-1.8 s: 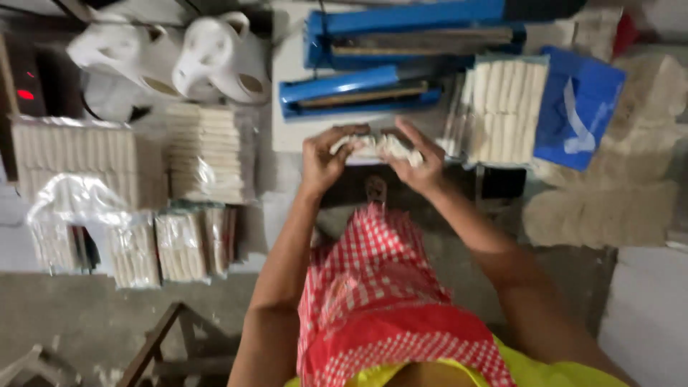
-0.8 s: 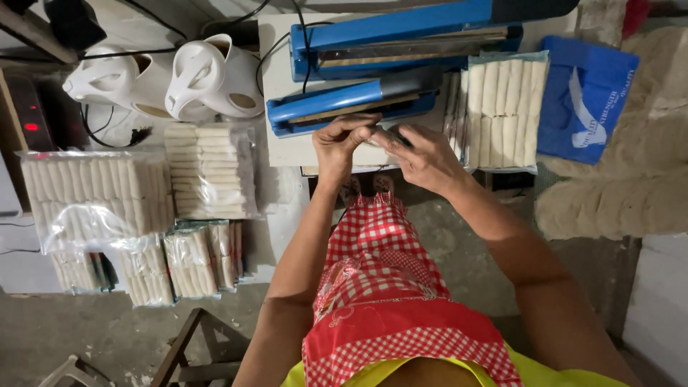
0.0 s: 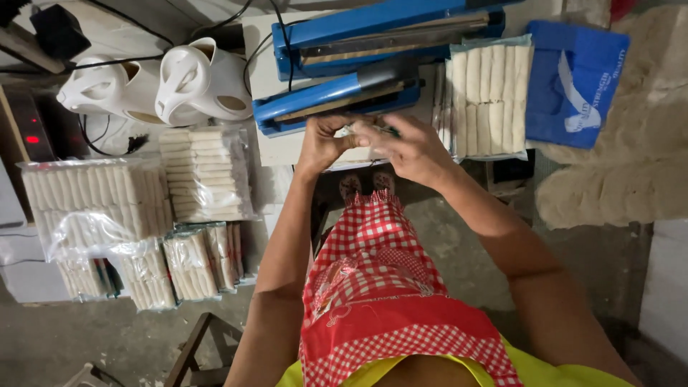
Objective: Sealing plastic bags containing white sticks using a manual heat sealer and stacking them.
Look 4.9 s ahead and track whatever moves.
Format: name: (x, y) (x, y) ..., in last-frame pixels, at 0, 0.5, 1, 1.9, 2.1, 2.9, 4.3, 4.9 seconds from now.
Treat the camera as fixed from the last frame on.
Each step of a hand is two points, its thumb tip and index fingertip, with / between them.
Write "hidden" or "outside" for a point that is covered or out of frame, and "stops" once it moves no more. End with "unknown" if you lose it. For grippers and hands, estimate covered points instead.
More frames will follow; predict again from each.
clear bag of white sticks: (363, 138) (385, 163) (374, 175) (366, 138) (363, 143) (364, 150) (372, 145) (376, 163)
left hand: (376, 148)/(371, 123) (375, 157)/(370, 156) (365, 136)/(352, 133) (390, 145)/(377, 108) (302, 74)/(305, 96) (324, 72)/(317, 89) (298, 68)/(312, 72) (332, 131)/(320, 125)
right hand: (381, 144)/(370, 133) (396, 160)/(406, 148) (372, 186)/(373, 168) (359, 144)/(352, 137) (357, 141)/(353, 132) (356, 148)/(355, 144) (374, 152)/(366, 137) (370, 174)/(370, 159)

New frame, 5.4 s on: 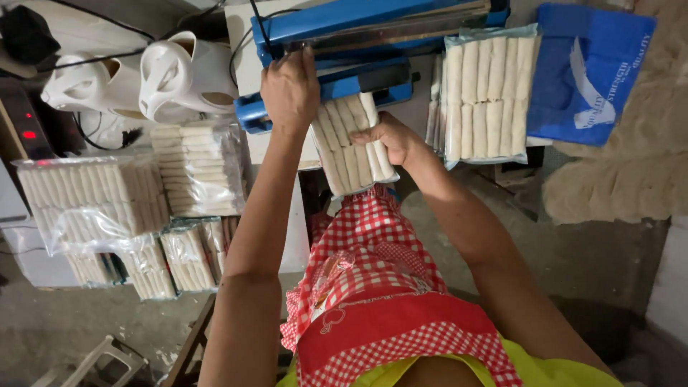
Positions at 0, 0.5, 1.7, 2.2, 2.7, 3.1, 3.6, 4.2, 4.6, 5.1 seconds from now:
clear bag of white sticks: (353, 143) (353, 146) (180, 258) stops
clear bag of white sticks: (90, 268) (90, 268) (90, 268) (109, 241) (51, 271) (136, 309) (365, 172) (351, 121) (348, 127) (360, 144)
small blue heat sealer: (325, 95) (323, 95) (329, 76) stops
left hand: (306, 50)/(308, 77) (307, 58)/(307, 80) (202, 259)/(183, 250) (112, 250)/(101, 254) (58, 288)/(37, 291) (133, 314)/(144, 308) (400, 193)/(403, 186) (354, 132)/(343, 106) (352, 129)/(344, 129) (346, 115)/(337, 115)
right hand: (352, 138)/(347, 130) (351, 139)/(347, 135) (219, 251)/(229, 225) (253, 237)/(265, 220) (282, 231)/(291, 219) (211, 311)/(175, 263) (388, 197)/(389, 185) (359, 127)/(366, 112) (358, 132)/(359, 125) (362, 158)/(365, 146)

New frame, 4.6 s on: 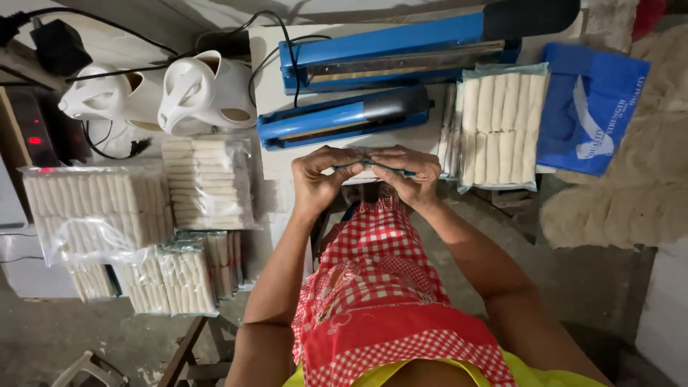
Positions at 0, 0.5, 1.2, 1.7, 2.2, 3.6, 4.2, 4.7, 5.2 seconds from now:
clear bag of white sticks: (368, 169) (376, 181) (362, 166) (364, 166) (365, 172) (372, 169) (389, 193) (373, 194) (343, 216)
small blue heat sealer: (344, 118) (344, 118) (344, 118) (344, 115) (343, 121) (340, 116) (349, 105) stops
left hand: (367, 167)/(359, 166) (360, 152)/(351, 151) (386, 161)/(369, 125) (322, 77)/(315, 105) (323, 83)/(320, 107) (313, 75)/(309, 103) (324, 152)/(321, 139) (313, 153)/(301, 147) (330, 225)/(323, 211)
right hand: (372, 169)/(374, 163) (372, 191)/(375, 179) (364, 163)/(361, 152) (366, 158)/(360, 152) (366, 162)/(359, 161) (373, 160)/(367, 156) (386, 196)/(388, 175) (376, 191)/(378, 174) (340, 213)/(348, 199)

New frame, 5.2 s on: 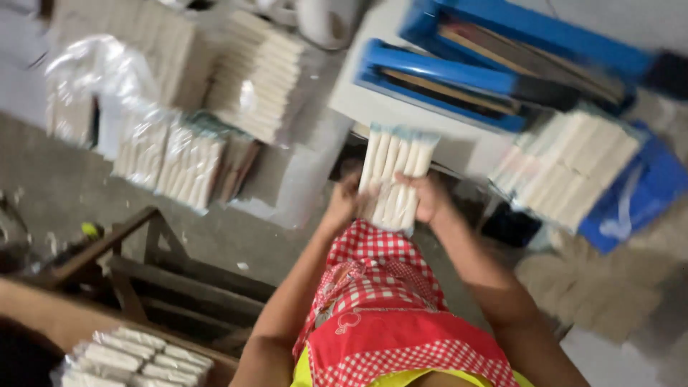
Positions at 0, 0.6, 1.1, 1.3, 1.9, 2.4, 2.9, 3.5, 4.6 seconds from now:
clear bag of white sticks: (394, 178) (136, 160) (132, 144) stops
clear bag of white sticks: (71, 116) (71, 116) (71, 116) (74, 111) outside (401, 257) (438, 179) (414, 139) (440, 125)
left hand: (368, 182)/(362, 167) (138, 169)/(118, 153) (100, 114)/(53, 121) (102, 116)/(74, 136) (35, 200)/(43, 196) (395, 271)/(404, 256) (479, 206)/(483, 196) (462, 179)/(471, 170) (429, 68)/(435, 56)
right hand: (382, 176)/(389, 168) (178, 186)/(183, 174) (190, 191)/(189, 175) (192, 180)/(192, 166) (178, 207)/(167, 177) (391, 251)/(397, 243) (433, 188)/(441, 204) (422, 160)/(425, 168) (441, 89)/(447, 99)

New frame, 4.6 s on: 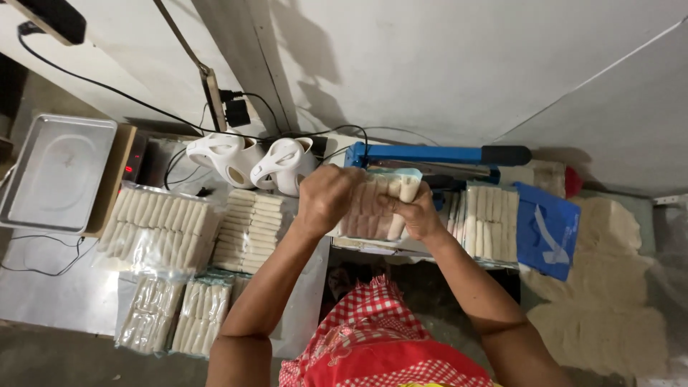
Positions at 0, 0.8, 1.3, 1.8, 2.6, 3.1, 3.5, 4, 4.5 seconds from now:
clear bag of white sticks: (378, 205) (374, 207) (366, 208) (363, 214) (391, 217) (392, 204) (393, 211) (395, 209) (390, 216)
left hand: (363, 181)/(364, 175) (371, 204)/(370, 190) (358, 197)/(357, 196) (358, 213)/(355, 201) (381, 196)/(380, 176) (411, 203)/(415, 199) (396, 222)/(382, 177) (386, 196)/(379, 193) (390, 219)/(387, 209)
right hand: (376, 191)/(383, 196) (381, 211)/(375, 203) (370, 212)/(362, 207) (368, 217)/(359, 218) (390, 237)/(390, 224) (392, 237)/(398, 236) (389, 226)/(392, 224) (391, 201)/(400, 203) (392, 214)/(397, 213)

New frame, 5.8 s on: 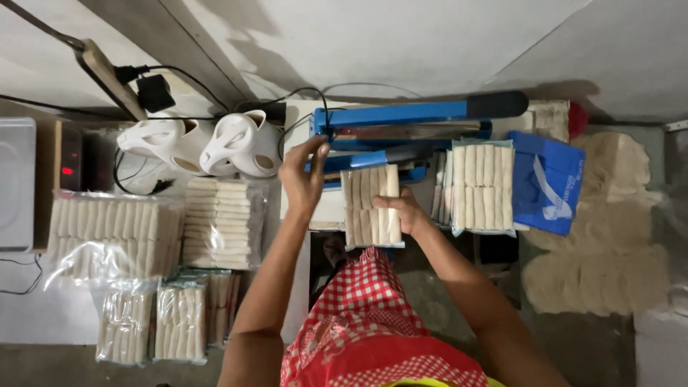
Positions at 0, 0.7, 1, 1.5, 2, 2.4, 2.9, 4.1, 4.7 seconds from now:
left hand: (325, 148)/(327, 140) (375, 142)/(361, 153) (363, 141)/(356, 141) (359, 142)/(351, 134) (363, 142)/(354, 147) (363, 141)/(355, 143) (349, 134)/(340, 142) (344, 136)/(338, 148) (338, 131)/(336, 140)

